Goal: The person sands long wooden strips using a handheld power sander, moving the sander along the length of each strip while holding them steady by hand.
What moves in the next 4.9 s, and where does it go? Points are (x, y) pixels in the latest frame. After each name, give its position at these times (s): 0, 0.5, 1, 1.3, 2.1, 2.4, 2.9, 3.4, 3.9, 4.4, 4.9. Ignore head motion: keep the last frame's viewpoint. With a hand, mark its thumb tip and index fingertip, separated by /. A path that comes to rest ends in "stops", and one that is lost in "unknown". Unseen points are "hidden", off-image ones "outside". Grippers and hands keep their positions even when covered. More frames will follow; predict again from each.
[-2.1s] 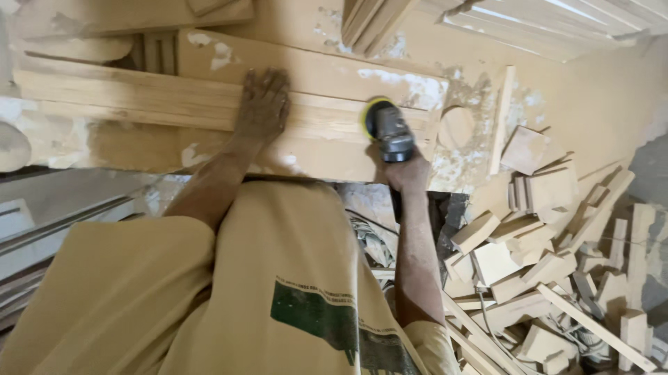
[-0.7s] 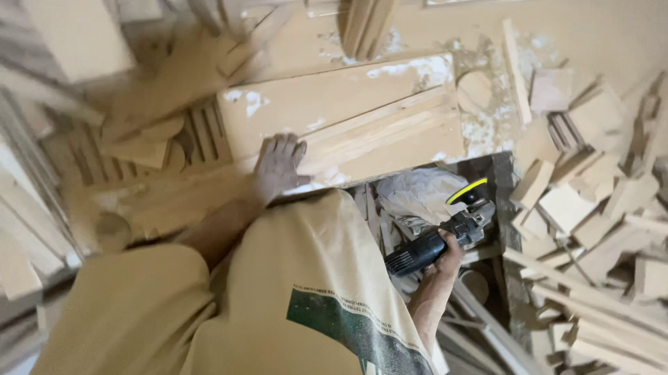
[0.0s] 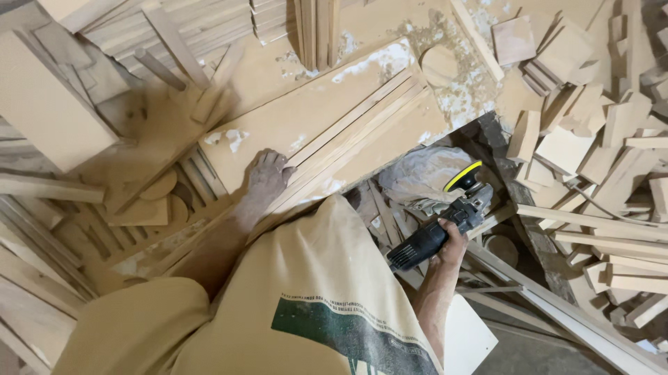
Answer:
long wooden strip: (280, 167) (257, 159) (262, 148) (258, 148) stops
long wooden strip: (286, 174) (286, 174) (286, 174) (280, 179) (262, 157) stops
long wooden strip: (291, 181) (291, 181) (291, 181) (291, 181) (291, 181) (289, 190) (278, 175) (266, 161) stops
long wooden strip: (296, 189) (296, 189) (296, 189) (296, 189) (296, 189) (296, 189) (296, 189) (296, 189) (294, 190) (274, 171) (271, 171)
left hand: (292, 172)/(284, 163) (277, 157)/(279, 147) (276, 157)/(278, 145) (304, 178)/(295, 167) (287, 151)/(282, 150) (312, 184)/(304, 174) (293, 177)/(297, 170) (302, 174)/(299, 164) (313, 183)/(310, 175) (298, 177)/(298, 171) (301, 162)/(291, 127)

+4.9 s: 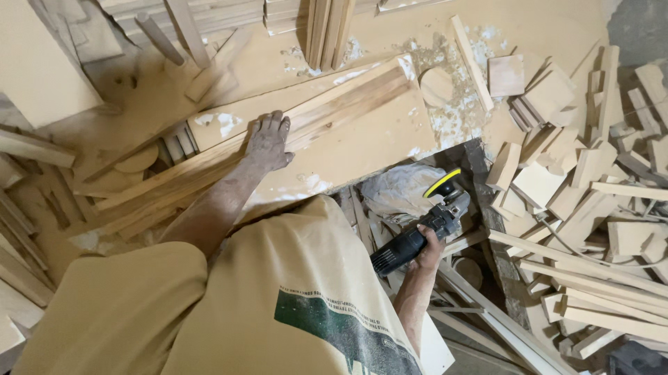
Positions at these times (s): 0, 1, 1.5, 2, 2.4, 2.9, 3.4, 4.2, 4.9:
black power sander with yellow disc: (425, 229) (378, 145) (384, 142) (366, 156) (435, 142) (430, 143) (416, 160) (448, 150) (293, 160)
long wooden strip: (248, 135) (236, 151) stops
long wooden strip: (252, 145) (239, 161) stops
long wooden strip: (255, 153) (243, 170) stops
long wooden strip: (261, 161) (249, 178) stops
left hand: (292, 157)/(287, 121) (276, 147)/(271, 130) (275, 146)/(273, 131) (276, 145)/(274, 130) (276, 146)/(273, 131) (276, 148)/(273, 132) (275, 147)/(273, 131) (271, 149)/(265, 132) (251, 153)/(242, 136)
right hand: (416, 222)/(423, 220) (369, 177)/(383, 156) (379, 165)/(391, 152) (370, 182)/(379, 161) (425, 170)/(438, 156) (421, 171)/(435, 162) (405, 187)/(428, 172) (437, 169)/(453, 162) (308, 185)/(314, 157)

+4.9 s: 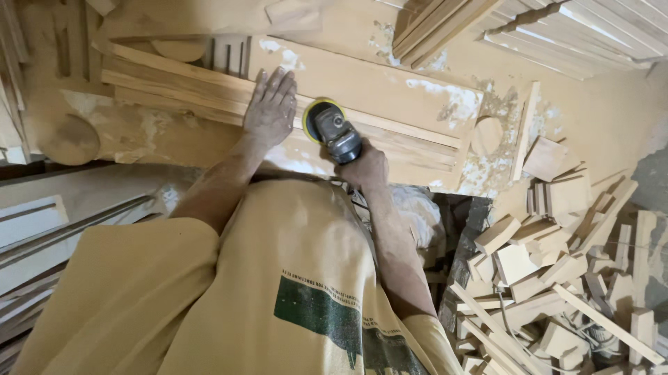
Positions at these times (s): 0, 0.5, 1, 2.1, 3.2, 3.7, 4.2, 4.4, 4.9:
black power sander with yellow disc: (337, 135) (335, 147) (345, 159) (365, 148) (432, 246) (446, 208) (396, 143) (374, 134) (354, 144)
long wooden strip: (286, 96) (286, 96) (286, 96) (286, 96) (311, 102) (381, 115) (388, 115) stops
long wooden strip: (284, 107) (284, 107) (284, 107) (284, 107) (309, 112) (379, 126) (386, 126) stops
long wooden strip: (282, 119) (282, 119) (282, 119) (282, 119) (309, 123) (378, 136) stops
long wooden strip: (283, 130) (283, 130) (283, 130) (283, 130) (308, 133) (379, 146) stops
left hand: (297, 104)/(296, 81) (296, 101)/(296, 81) (296, 104)/(296, 80) (297, 102)/(299, 79) (321, 145)/(333, 117) (358, 122)/(352, 93) (306, 105)/(304, 86) stops
right hand: (339, 167)/(357, 142) (337, 178)/(354, 161) (348, 195)/(363, 176) (359, 173)/(375, 155) (431, 243)/(432, 245) (434, 213)/(445, 212) (390, 168)/(402, 155) (374, 166)/(387, 149) (351, 174)/(369, 154)

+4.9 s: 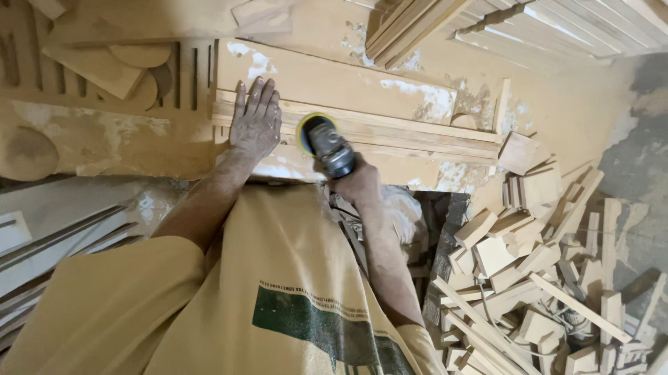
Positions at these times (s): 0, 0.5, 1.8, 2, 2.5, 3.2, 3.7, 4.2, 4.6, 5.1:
black power sander with yellow disc: (331, 149) (351, 161) (332, 156) (326, 130) (378, 147) (381, 140) (317, 148) (264, 170) (283, 155) (310, 148)
left hand: (281, 110)/(277, 91) (280, 110)/(277, 90) (266, 109)/(260, 83) (264, 111)/(260, 86) (263, 109)/(259, 86) (375, 170)/(382, 155) (354, 158)/(312, 151) (300, 192)/(262, 189) (301, 185)/(275, 178) (316, 176)/(285, 163)
right hand: (329, 179)/(346, 158) (325, 198)/(342, 178) (314, 175)/(344, 158) (312, 155)/(340, 141) (366, 175)/(382, 164) (370, 162)/(382, 145) (370, 169)/(366, 135) (374, 161)/(387, 117) stops

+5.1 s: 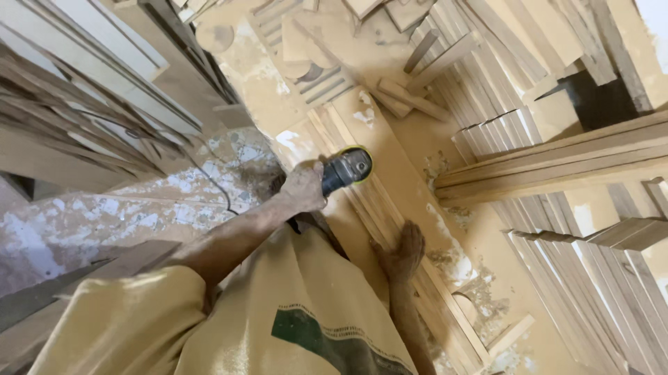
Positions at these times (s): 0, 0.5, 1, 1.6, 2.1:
black power sander with yellow disc: (340, 172) (305, 156) (316, 177) (326, 177) (332, 171)
left hand: (323, 191)/(316, 164) (297, 182)/(277, 160) (309, 204)/(291, 178) (317, 202)/(304, 183) (315, 195)/(310, 165)

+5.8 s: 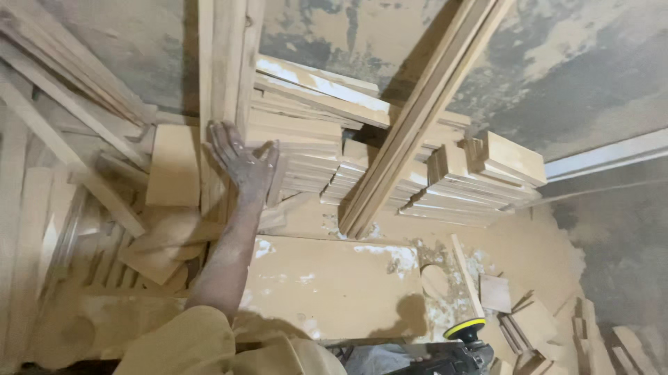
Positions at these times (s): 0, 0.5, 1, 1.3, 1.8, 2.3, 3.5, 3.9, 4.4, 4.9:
long wooden strip: (248, 89) (236, 164) stops
long wooden strip: (234, 89) (227, 165) stops
long wooden strip: (220, 89) (219, 168) stops
long wooden strip: (207, 89) (213, 170) stops
bundle of long wooden strips: (426, 109) (423, 113) (433, 150) (386, 265) (324, 291) (315, 288) (315, 287) (314, 285) (312, 281) (310, 281)
left hand: (280, 148)/(235, 122) (426, 148)/(389, 112) (420, 177)/(399, 134) (374, 279)/(380, 243) (345, 292)/(332, 277) (325, 279)/(322, 262) (321, 266)/(327, 260) (324, 287)/(321, 267) (319, 264)/(314, 258) (316, 270)/(311, 258)

